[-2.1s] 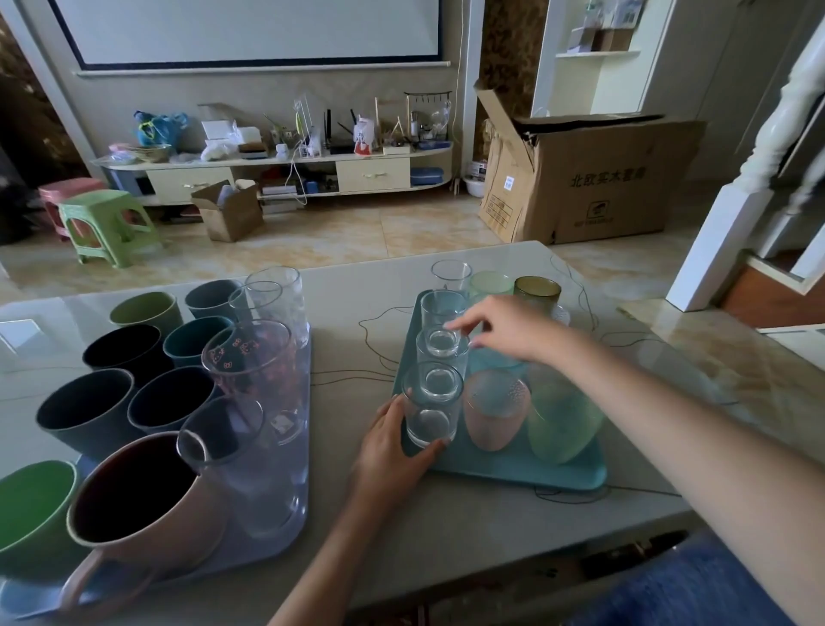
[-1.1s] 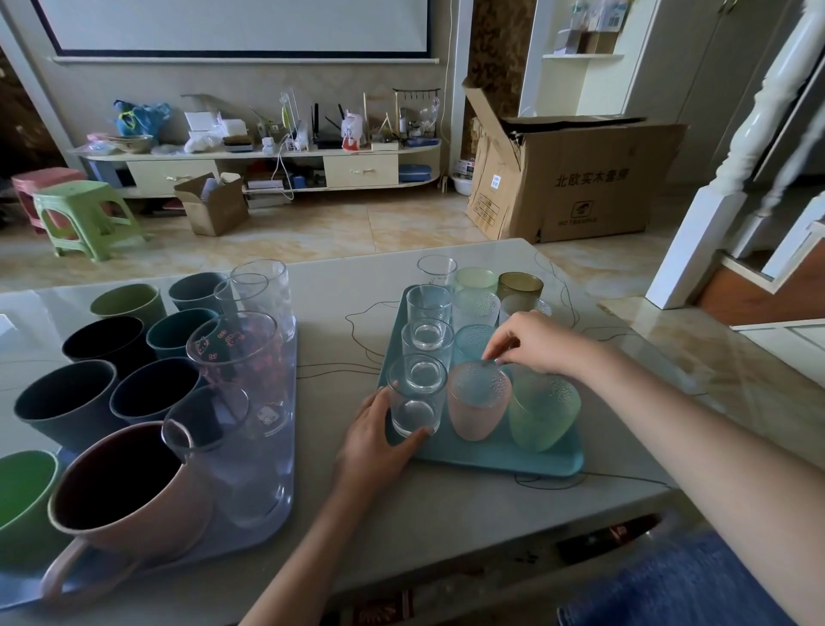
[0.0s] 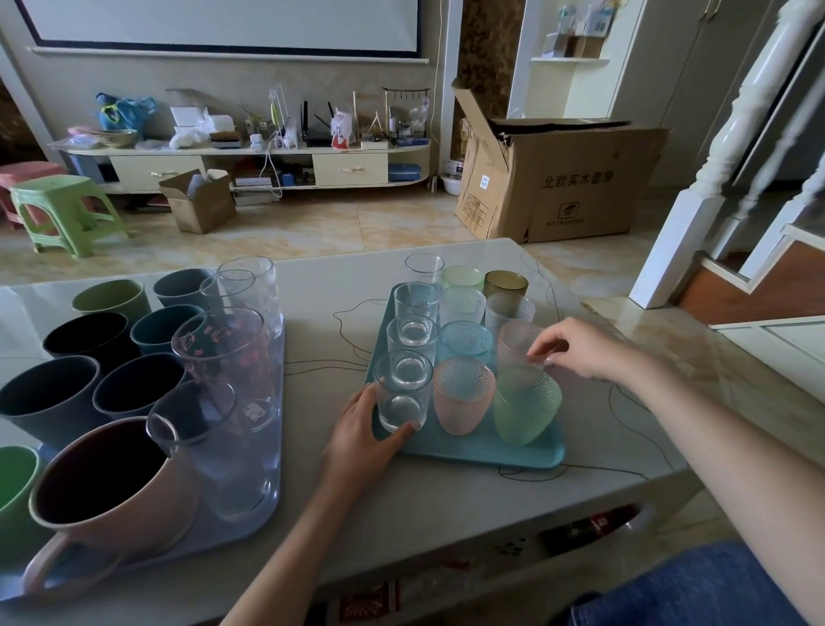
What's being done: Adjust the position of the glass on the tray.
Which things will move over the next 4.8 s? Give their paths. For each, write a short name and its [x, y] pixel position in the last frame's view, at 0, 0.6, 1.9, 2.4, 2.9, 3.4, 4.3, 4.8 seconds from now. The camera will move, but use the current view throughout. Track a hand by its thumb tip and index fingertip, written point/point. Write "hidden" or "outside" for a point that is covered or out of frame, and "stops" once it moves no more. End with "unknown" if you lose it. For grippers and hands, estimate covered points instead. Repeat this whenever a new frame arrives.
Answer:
left hand: [419, 421]/[394, 386] [418, 421]/[395, 391] [356, 429]/[374, 380] [355, 430]/[376, 381] [356, 432]/[377, 383] stops
right hand: [550, 360]/[527, 356] [548, 363]/[521, 361] [423, 306]/[412, 305] [472, 283]/[454, 276] [469, 312]/[462, 314] [529, 306]/[510, 301] [524, 311]/[514, 314] [481, 308]/[473, 309]

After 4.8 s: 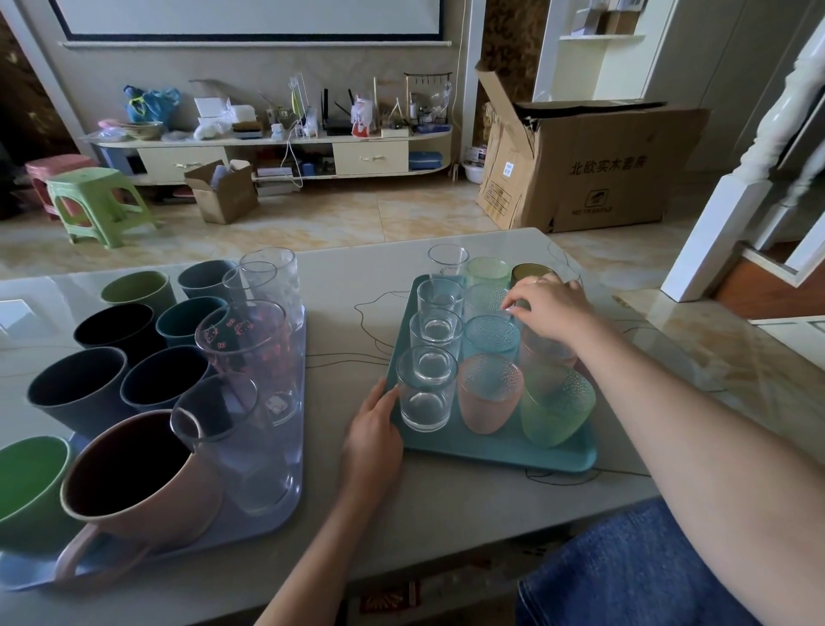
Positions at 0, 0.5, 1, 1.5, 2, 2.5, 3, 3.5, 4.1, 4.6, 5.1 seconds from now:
right hand: [508, 302]/[499, 303] [502, 301]/[497, 299] [448, 291]/[446, 294] [449, 295]/[456, 298] [453, 263]/[448, 265] [497, 224]/[478, 224] [508, 270]/[497, 280] [507, 272]/[501, 279] [569, 272]/[545, 272] [558, 276]/[557, 288] [560, 278]/[569, 292]

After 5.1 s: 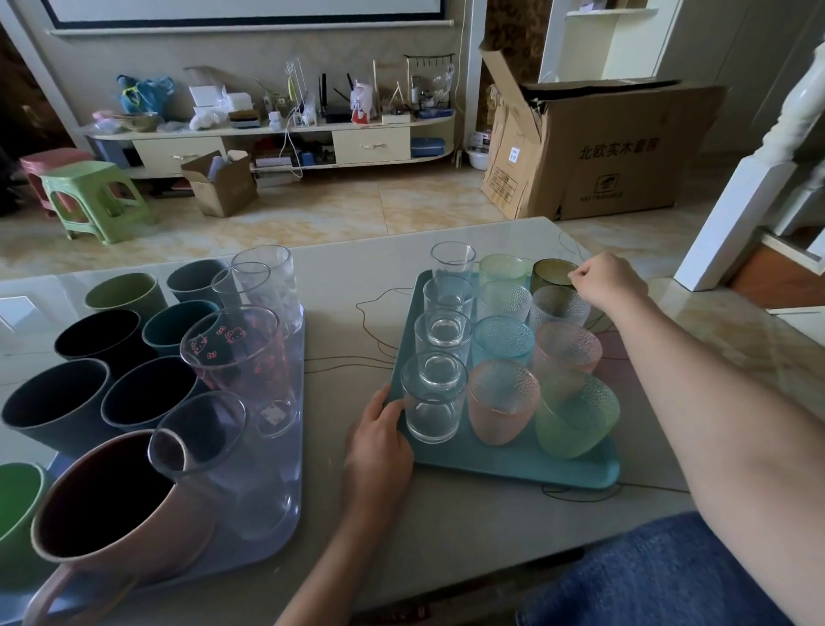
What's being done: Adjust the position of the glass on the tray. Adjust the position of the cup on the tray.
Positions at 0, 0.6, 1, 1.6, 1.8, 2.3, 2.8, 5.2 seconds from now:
teal tray: [503, 391] [503, 391] [503, 391] [497, 388] [499, 386] [495, 361] [515, 354] [540, 319]
lavender tray: [152, 454] [152, 454] [152, 454] [152, 454] [152, 454] [152, 454] [152, 454] [263, 421]
amber cup: [554, 276] [576, 294] stops
left hand: [385, 437]/[402, 400] [386, 436]/[403, 398] [385, 436]/[401, 399] [377, 436]/[381, 388] [378, 434]/[381, 386] [415, 413]/[401, 374] [440, 405]/[425, 370] [135, 437]/[136, 436]
right hand: [575, 273]/[585, 289] [593, 272]/[589, 276] [582, 304]/[580, 318] [602, 437]/[611, 457] [604, 431]/[610, 449] [606, 369]/[602, 376] [628, 365]/[615, 364] [317, 413]/[336, 413]

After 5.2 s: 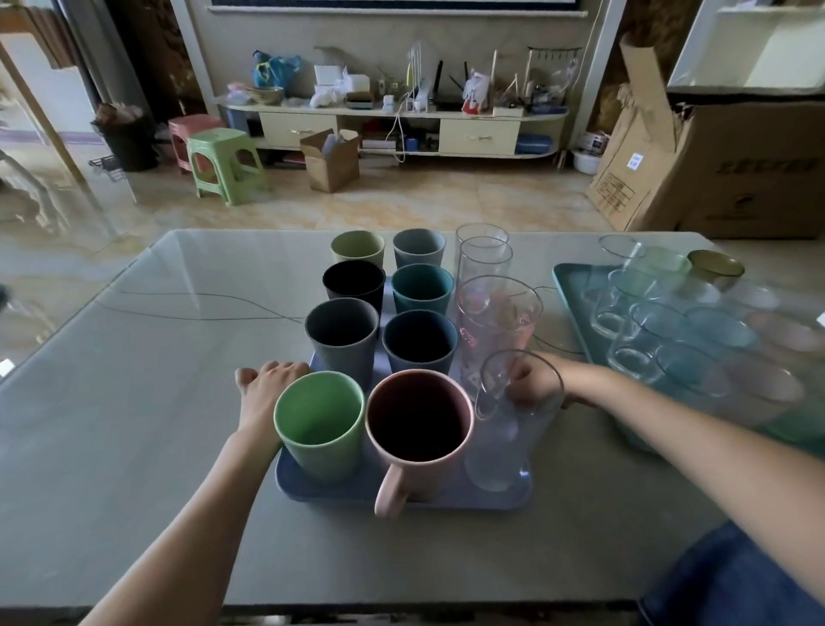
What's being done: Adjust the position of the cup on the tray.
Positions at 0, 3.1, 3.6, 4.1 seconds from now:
lavender tray: [406, 394] [454, 382] stops

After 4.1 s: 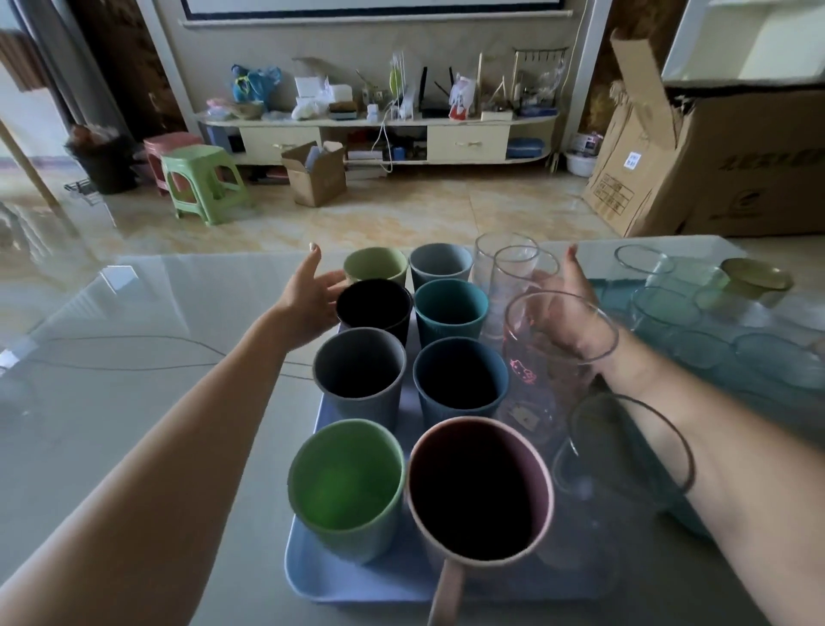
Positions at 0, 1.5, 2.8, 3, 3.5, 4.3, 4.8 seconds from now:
bright green cup: [348, 488] [358, 463] [354, 468] [355, 471] [337, 476] [352, 468] [356, 465]
large pink mug: [480, 501] [470, 469] [467, 511] [467, 510] [460, 531] stops
dark blue ribbed cup: [460, 381] [460, 381] [460, 381] [460, 381] [460, 381] [438, 390] hidden
left hand: [317, 246]/[364, 283] [383, 566]/[337, 453] [370, 538]/[309, 445] [373, 539]/[318, 454] [340, 553]/[290, 467] [370, 587]/[320, 485] [372, 582]/[330, 486]
right hand: [572, 246]/[507, 277] [468, 544]/[638, 478] [493, 556]/[491, 559] [498, 555]/[482, 546] [452, 466]/[397, 418] [480, 401]/[456, 383] [396, 388]/[364, 372]

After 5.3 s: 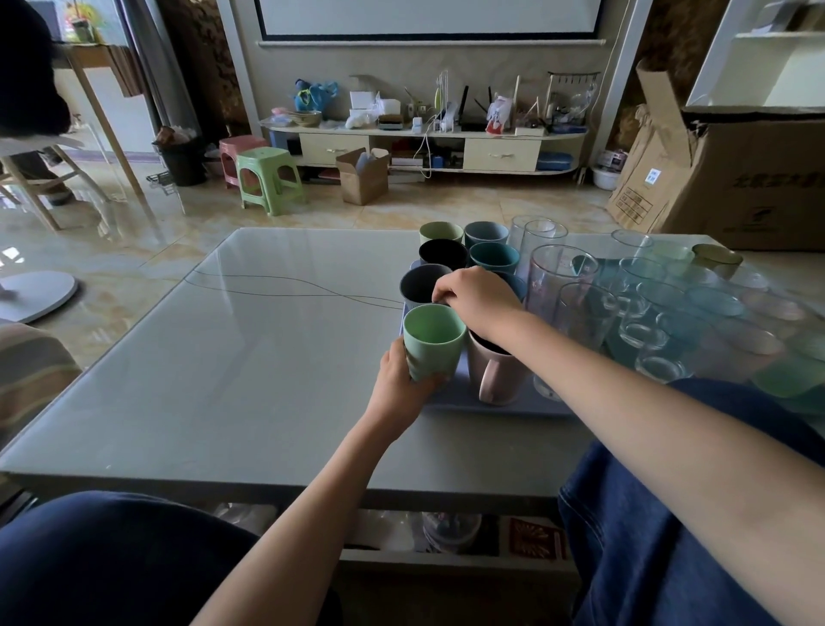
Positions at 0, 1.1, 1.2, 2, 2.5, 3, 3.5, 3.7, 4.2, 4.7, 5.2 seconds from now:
left hand: [449, 375]/[420, 344] [453, 376]/[418, 343] [454, 379]/[418, 343] [394, 368]/[390, 333] [393, 368]/[389, 333] [387, 347]/[388, 326] [394, 341]/[397, 321] [394, 341]/[396, 323] [395, 340]/[399, 324] [401, 348]/[398, 328] [399, 347]/[398, 329]
right hand: [447, 294]/[433, 304] [452, 295]/[433, 296] [450, 293]/[434, 296] [459, 260]/[445, 260] [448, 262]/[438, 261] [485, 234]/[450, 222] [458, 237]/[442, 241] [455, 236]/[438, 240] [478, 213]/[443, 215] [496, 263]/[487, 262] [501, 299]/[497, 296]

